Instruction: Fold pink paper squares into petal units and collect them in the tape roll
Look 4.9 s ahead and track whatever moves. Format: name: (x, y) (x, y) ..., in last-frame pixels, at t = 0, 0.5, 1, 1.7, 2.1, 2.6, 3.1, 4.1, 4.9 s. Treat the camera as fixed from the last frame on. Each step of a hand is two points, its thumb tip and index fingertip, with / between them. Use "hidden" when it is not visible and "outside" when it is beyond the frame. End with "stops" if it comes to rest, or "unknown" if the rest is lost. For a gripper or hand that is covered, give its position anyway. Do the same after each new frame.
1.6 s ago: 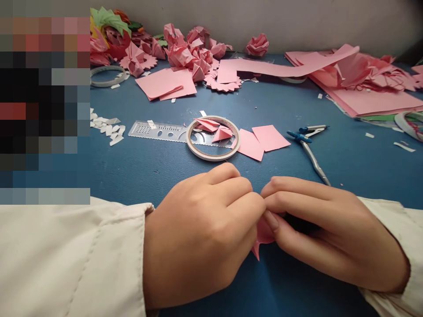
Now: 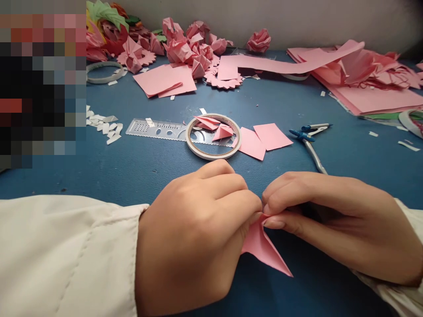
pink folded paper petal: (260, 240) (261, 245) (261, 246) (268, 250) (264, 245) (260, 245) (260, 249) (265, 255) (261, 249)
left hand: (241, 203)/(246, 233) (245, 205)/(248, 232) (243, 211)/(249, 235) (251, 216)/(257, 257) (255, 213)/(257, 259) (254, 210)/(264, 248) (291, 232)/(283, 227) (250, 216)/(264, 254) (250, 216)/(261, 259)
right hand: (255, 214)/(266, 224) (257, 220)/(266, 227) (254, 215)/(265, 226) (263, 220)/(273, 232) (262, 217)/(273, 228) (263, 213)/(262, 222) (262, 218)/(269, 230) (254, 220)/(266, 229) (254, 219)/(268, 232)

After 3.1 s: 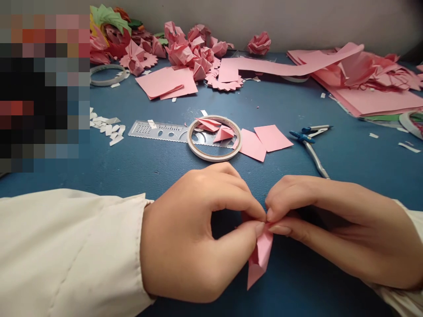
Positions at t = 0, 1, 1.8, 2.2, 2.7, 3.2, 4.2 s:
pink folded paper petal: (261, 249) (266, 255) (262, 249) (262, 248) (262, 246) (262, 244) (255, 226)
left hand: (292, 232)/(284, 227) (251, 217)/(265, 253) (251, 216)/(262, 259) (253, 215)/(260, 265) (253, 210)/(261, 255) (254, 213)/(264, 252) (243, 211)/(232, 232)
right hand: (264, 218)/(270, 230) (255, 220)/(267, 229) (255, 219)/(269, 232) (267, 208)/(279, 235) (263, 208)/(268, 232) (260, 209)/(274, 231) (266, 209)/(255, 221)

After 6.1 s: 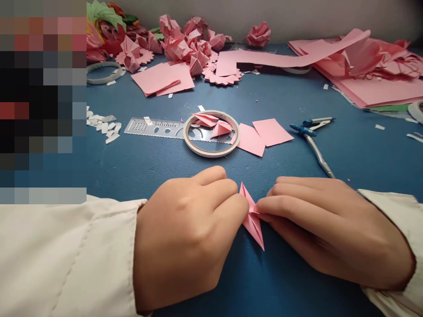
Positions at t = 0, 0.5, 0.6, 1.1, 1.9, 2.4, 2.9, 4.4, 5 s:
pink folded paper petal: (252, 217) (253, 218) (253, 219) (254, 218) (252, 217) (251, 206) (253, 211) stops
left hand: (226, 205)/(226, 228) (229, 205)/(232, 228) (231, 207)/(232, 230) (236, 203)/(239, 221) (229, 199)/(242, 210) (244, 213)/(235, 251) (247, 221)/(242, 235) (250, 243)/(246, 237) (255, 243)/(246, 244)
right hand: (262, 208)/(256, 219) (262, 209)/(257, 220) (262, 209)/(257, 221) (260, 247)/(254, 219) (259, 213)/(247, 216) (262, 210)/(255, 218) (260, 211)/(257, 220) stops

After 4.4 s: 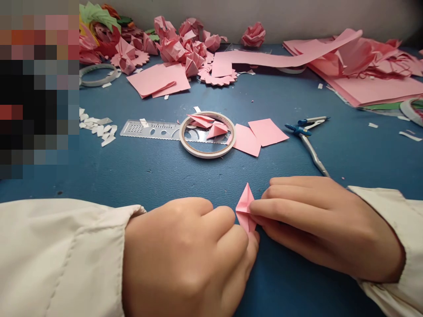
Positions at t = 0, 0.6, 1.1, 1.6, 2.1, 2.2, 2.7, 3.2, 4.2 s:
pink folded paper petal: (247, 214) (246, 214) (246, 214) (246, 216) (247, 215) (247, 211) (247, 203) (247, 195) (237, 208)
left hand: (243, 244)/(243, 237) (248, 243)/(242, 245) (242, 246)/(233, 251) (239, 242)/(224, 265) (242, 245)/(239, 251) (246, 250)/(247, 236) (242, 222)/(233, 233) (232, 198)/(229, 201) (237, 202)/(232, 213)
right hand: (254, 215)/(251, 222) (253, 213)/(250, 220) (255, 211)/(256, 223) (252, 215)/(252, 230) (250, 211)/(249, 224) (250, 208)/(250, 223) (255, 207)/(255, 216) (255, 195)/(244, 185) (255, 207)/(246, 210)

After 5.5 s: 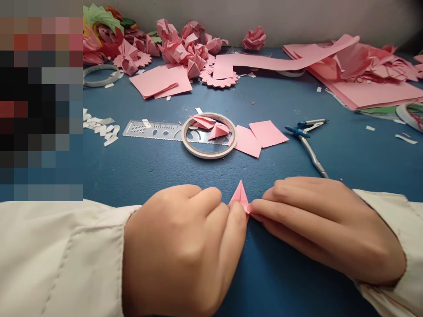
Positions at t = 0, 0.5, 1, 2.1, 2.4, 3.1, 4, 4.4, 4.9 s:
pink folded paper petal: (240, 203) (241, 212) (243, 216) (241, 206) (242, 206) (244, 206) (247, 208) (245, 207) (245, 206)
left hand: (233, 226)/(228, 231) (220, 202)/(224, 214) (220, 204)/(225, 223) (235, 227)/(244, 223) (238, 226)/(246, 225) (236, 233)/(248, 227) (218, 222)/(246, 224) (229, 219)/(229, 232) (227, 219)/(228, 233)
right hand: (260, 214)/(252, 216) (258, 208)/(243, 207) (261, 209)/(241, 208) (254, 210)/(242, 208) (256, 211)/(244, 210) (249, 207)/(246, 208) (258, 273)/(265, 239) (265, 231)/(272, 260) (284, 239)/(255, 240)

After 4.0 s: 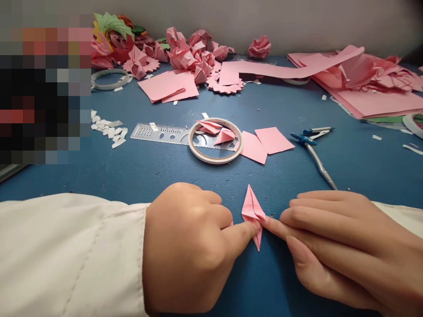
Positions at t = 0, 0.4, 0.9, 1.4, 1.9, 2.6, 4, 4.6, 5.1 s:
left hand: (224, 229)/(252, 231) (236, 225)/(235, 239) (234, 226)/(234, 240) (251, 213)/(244, 218) (244, 202)/(238, 220) (245, 204)/(240, 217) (224, 218)/(259, 226) (231, 221)/(260, 226) (233, 221)/(245, 233)
right hand: (264, 283)/(271, 247) (272, 239)/(278, 269) (293, 248)/(262, 248) (290, 239)/(256, 248) (274, 227)/(259, 253) (272, 216)/(273, 263) (279, 240)/(262, 238) (280, 224)/(267, 224) (255, 211)/(249, 211)

